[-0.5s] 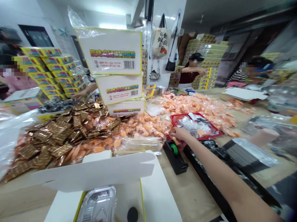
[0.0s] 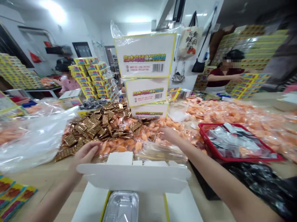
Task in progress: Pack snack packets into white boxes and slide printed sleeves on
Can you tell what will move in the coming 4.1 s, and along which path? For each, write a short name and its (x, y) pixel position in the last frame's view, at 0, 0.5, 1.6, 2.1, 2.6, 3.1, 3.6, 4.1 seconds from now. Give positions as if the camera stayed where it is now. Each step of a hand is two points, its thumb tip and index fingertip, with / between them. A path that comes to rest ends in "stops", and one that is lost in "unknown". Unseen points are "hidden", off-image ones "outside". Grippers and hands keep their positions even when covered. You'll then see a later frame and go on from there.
gold foil packet: hidden hidden hidden hidden outside (124, 220) stops
wrapped orange drumstick candy: hidden hidden (136, 142) (136, 140) (94, 146) outside (129, 210) (129, 210)
left hand: (99, 146)/(100, 145) (129, 139)/(132, 139) (134, 136)/(137, 139) (138, 141)/(138, 140) (95, 153)/(92, 144) outside outside outside
right hand: (161, 134)/(158, 132) (159, 128)/(157, 126) (149, 129)/(151, 129) (144, 123)/(143, 121) outside outside outside/(164, 205) outside

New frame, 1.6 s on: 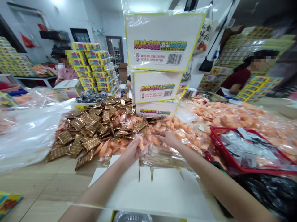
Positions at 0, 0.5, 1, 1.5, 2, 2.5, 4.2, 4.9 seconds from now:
wrapped orange drumstick candy: (141, 144) (141, 141) (93, 148) outside outside outside stops
left hand: (142, 139)/(144, 141) (146, 145)/(145, 142) (96, 161)/(91, 147) outside outside outside outside outside
right hand: (157, 131)/(159, 130) (152, 123)/(149, 121) outside outside outside outside (221, 146)/(222, 145) (238, 153)/(235, 152)

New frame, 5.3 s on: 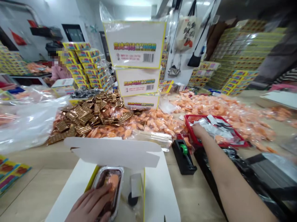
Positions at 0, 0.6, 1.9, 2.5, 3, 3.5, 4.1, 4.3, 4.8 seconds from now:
small orange seasoning sachet: (197, 126) (137, 194) (140, 190) (140, 190) hidden hidden hidden hidden hidden
wrapped orange drumstick candy: hidden hidden hidden (166, 118) (164, 212) (126, 201) (127, 220) (125, 215) (125, 215)
wrapped orange drumstick candy: hidden hidden hidden hidden (128, 204) (90, 201) (122, 205) stops
left hand: (109, 213)/(115, 195) (109, 210)/(114, 193) (97, 138)/(106, 137) (93, 122)/(90, 118) outside/(124, 196) (82, 216)/(91, 188) outside/(103, 204) outside/(107, 213) (74, 164)/(78, 157)
right hand: (190, 128)/(191, 128) (133, 207)/(127, 202) (147, 114)/(147, 114) (164, 116)/(164, 118) (176, 198)/(172, 186) (131, 206)/(128, 194) (132, 198)/(131, 188) (135, 212)/(132, 201) (154, 173)/(158, 169)

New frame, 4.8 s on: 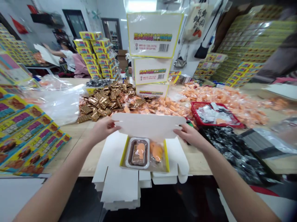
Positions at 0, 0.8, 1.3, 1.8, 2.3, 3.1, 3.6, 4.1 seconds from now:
printed yellow and blue snack box with white interior: (146, 147) (146, 160) (146, 149) (145, 147) (150, 146) (150, 145) (151, 146) (148, 149)
left hand: (119, 126)/(118, 124) (125, 170)/(128, 150) (133, 148)/(130, 137) (134, 145)/(130, 135) (124, 128)/(129, 129) (123, 133)/(122, 120) (146, 157)/(143, 139) (152, 148)/(165, 136)
right hand: (174, 132)/(176, 132) (166, 172)/(165, 152) (178, 133)/(171, 125) (168, 137)/(166, 133) (167, 145)/(168, 134) (164, 148)/(165, 136) (166, 137)/(164, 132) (199, 130)/(198, 134)

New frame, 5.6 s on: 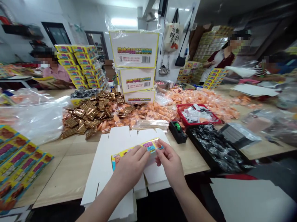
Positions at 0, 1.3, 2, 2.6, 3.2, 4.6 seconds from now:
white die-cut box blank with yellow edge: (125, 157) (125, 157) (125, 157) (125, 157) (125, 157) (142, 162)
left hand: (146, 158)/(148, 158) (135, 159)/(137, 142) (135, 161)/(136, 150) (119, 172)/(126, 168) (130, 162)/(129, 154) (7, 169)/outside
right hand: (157, 149)/(157, 141) (189, 132)/(189, 134) (185, 139)/(185, 143) (130, 161)/(138, 146) (134, 166)/(143, 148) (119, 200)/(116, 189)

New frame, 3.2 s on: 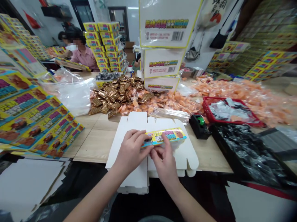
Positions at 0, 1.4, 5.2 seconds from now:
printed yellow and blue snack box with white interior: (162, 139) outside outside
white die-cut box blank with yellow edge: (148, 145) (156, 148) (169, 144)
left hand: (150, 144)/(150, 137) (59, 128)/(36, 117) (149, 116)/(148, 120)
right hand: (154, 149)/(163, 134) (134, 172)/(132, 164) unknown

